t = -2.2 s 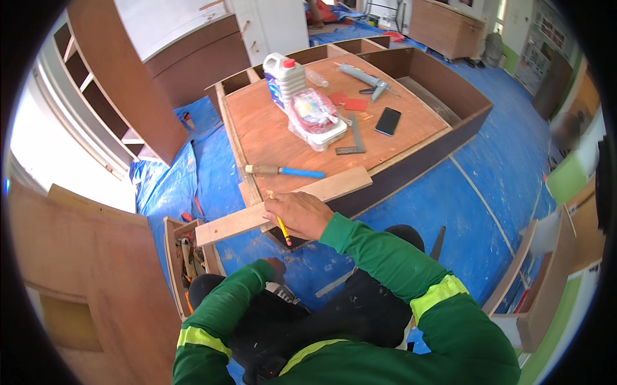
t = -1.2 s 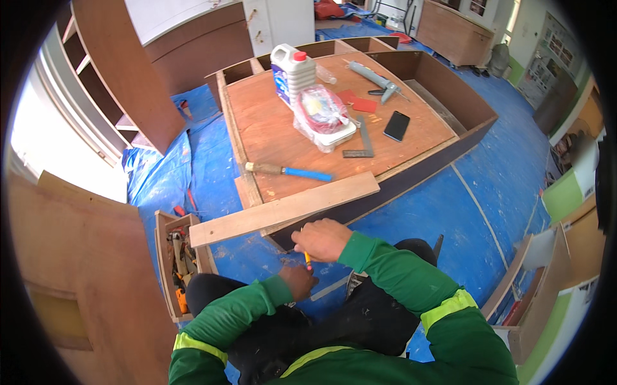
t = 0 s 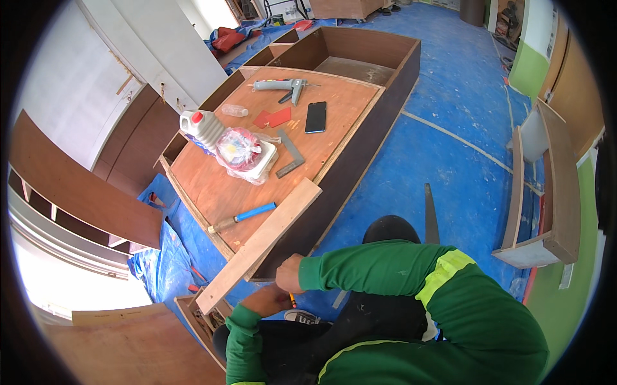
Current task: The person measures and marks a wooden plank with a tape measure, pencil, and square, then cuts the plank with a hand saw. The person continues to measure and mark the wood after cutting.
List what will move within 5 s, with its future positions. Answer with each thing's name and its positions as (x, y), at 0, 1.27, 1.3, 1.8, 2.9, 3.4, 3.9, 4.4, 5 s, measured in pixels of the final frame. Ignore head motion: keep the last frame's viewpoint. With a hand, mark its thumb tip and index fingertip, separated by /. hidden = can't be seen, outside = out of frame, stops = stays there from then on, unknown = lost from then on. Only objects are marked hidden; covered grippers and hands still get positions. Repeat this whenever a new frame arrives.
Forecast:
yellow pencil: (292, 299) (301, 302) (301, 302) (301, 298) stops

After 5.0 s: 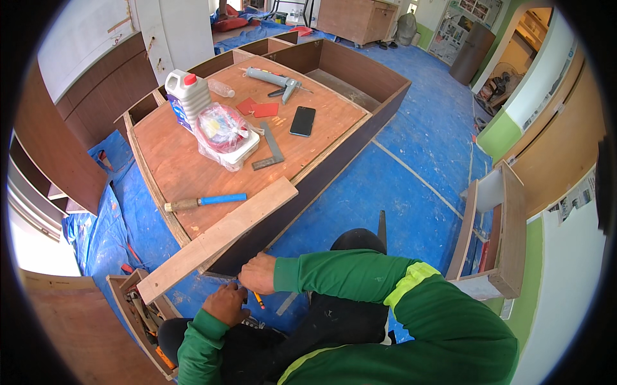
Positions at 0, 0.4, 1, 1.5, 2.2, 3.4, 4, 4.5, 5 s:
yellow pencil: (258, 298) (259, 299) (258, 298) (259, 298) (259, 298) (259, 297) (262, 296) (273, 270) (294, 255)
red tape measure: (243, 295) (243, 294) (242, 295) (243, 294) (244, 295) (245, 294) (246, 293) (126, 301) hidden
left hand: (247, 312)/(243, 300) (247, 313)/(244, 297) (247, 311)/(243, 299) (246, 311)/(243, 300) (247, 312)/(243, 298) (248, 313)/(244, 299) (249, 313)/(245, 298) (143, 298)/(139, 292) (257, 363)/(245, 359)
right hand: (255, 285)/(255, 280) (255, 285)/(255, 281) (253, 283)/(254, 280) (254, 283)/(254, 280) (254, 284)/(255, 280) (255, 283)/(255, 280) (257, 283)/(256, 279) (265, 277)/(267, 264) (282, 266)/(282, 253)

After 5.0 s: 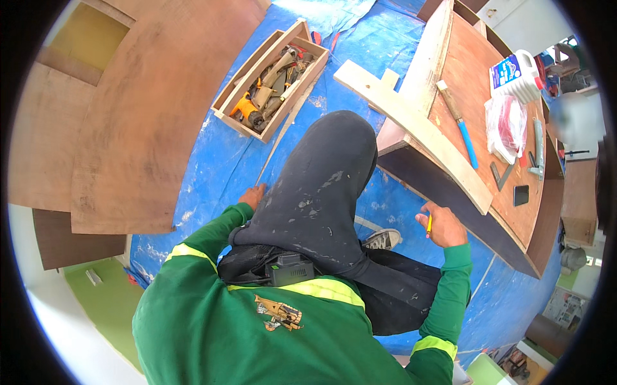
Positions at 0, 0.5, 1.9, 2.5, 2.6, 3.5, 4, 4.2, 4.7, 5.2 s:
yellow pencil: (429, 223) (423, 221) (517, 214) (512, 202) (516, 204) (505, 203) (467, 201) (441, 201) hidden hidden
metal try square: (503, 177) (503, 177) (503, 177) (520, 188) (527, 190) (518, 181) (474, 162) (446, 165) (434, 136) (436, 138)
chisel with wooden handle and blue sleeve: (460, 122) (460, 122) (460, 122) (460, 122) (460, 122) (472, 92) (468, 86) stops
left hand: (262, 199)/(262, 185) (265, 179)/(270, 171) (485, 164)/(494, 161) (494, 185)/(508, 177) (471, 154)/(491, 149) (443, 93)/(455, 82) (406, 128)/(426, 104) (415, 151)/(437, 124) (404, 156)/(435, 142) (406, 156)/(432, 146)
right hand: (417, 215)/(425, 210) (412, 212)/(421, 207) (529, 203)/(522, 202) (515, 187)/(508, 184) (521, 188)/(516, 185) (508, 191)/(508, 187) (465, 182)/(462, 178) (440, 182)/(438, 179) (422, 153)/(416, 155) (427, 155)/(420, 156)

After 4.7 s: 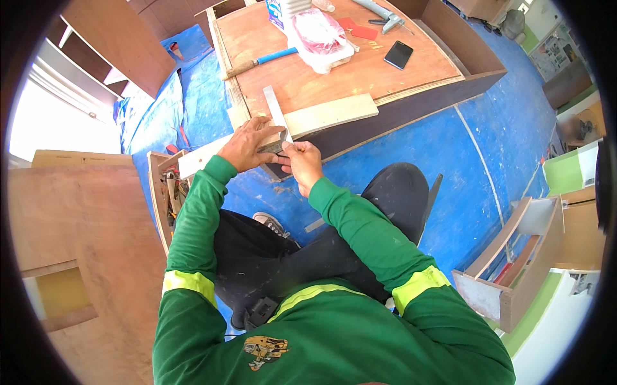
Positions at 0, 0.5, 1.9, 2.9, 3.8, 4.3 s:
yellow pencil: hidden hidden hidden (317, 121) (319, 137) (297, 143)
metal try square: (279, 122) (282, 120) (281, 119) (283, 119) (282, 121) (265, 121)
left hand: (275, 162)/(282, 126) (277, 159)/(285, 129) (280, 157)/(285, 127) (278, 158)/(285, 136) (277, 157)/(283, 135) (263, 144)/(263, 126)
right hand: (285, 142)/(287, 146) (290, 139)/(290, 143) (291, 138)/(289, 140) (298, 118)/(297, 116) (305, 145)/(307, 150) (282, 145)/(289, 166)

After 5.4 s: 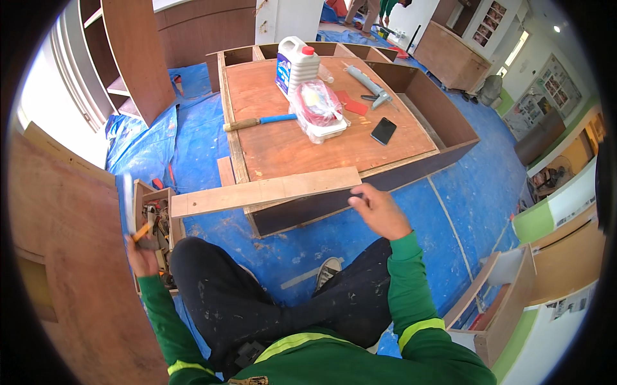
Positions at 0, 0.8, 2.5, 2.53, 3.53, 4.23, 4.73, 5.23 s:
yellow pencil: (142, 231) hidden (159, 247) stops
metal try square: (130, 217) hidden (155, 265) stops
left hand: (127, 234)/(134, 228) (173, 275)/(182, 273) (284, 216)/(276, 176) (284, 215)/(277, 175) (286, 209)/(278, 171) (288, 190)/(287, 167) stops
right hand: (352, 200)/(355, 197) (275, 377)/(232, 364) (288, 277)/(287, 265) (288, 276)/(287, 265) (287, 275)/(283, 263) (292, 271)/(285, 259) (295, 270)/(289, 257) (296, 269)/(291, 256)

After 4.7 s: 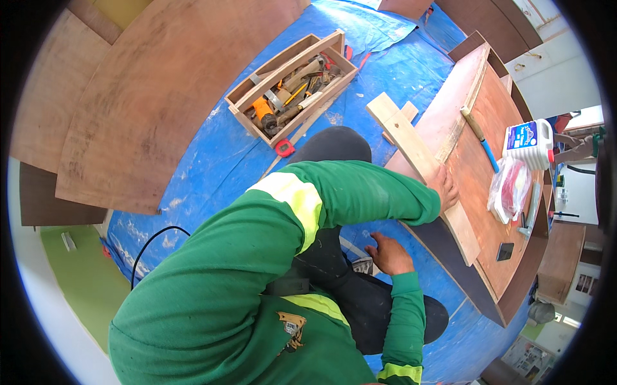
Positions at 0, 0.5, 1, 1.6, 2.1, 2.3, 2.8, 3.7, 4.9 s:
left hand: (439, 202)/(455, 191) (439, 203)/(455, 192) (439, 202)/(455, 191) (438, 202)/(455, 191) (436, 202)/(455, 188) (432, 202)/(453, 186) (435, 200)/(451, 187) (417, 210)/(452, 187) (409, 203)/(446, 182)
right hand: (368, 248)/(374, 234) (368, 249)/(375, 235) (368, 248)/(374, 234) (368, 247)/(374, 234) (366, 245)/(374, 237) (364, 245)/(374, 238) (364, 245)/(374, 238) (362, 246)/(370, 234) (357, 235)/(362, 228)

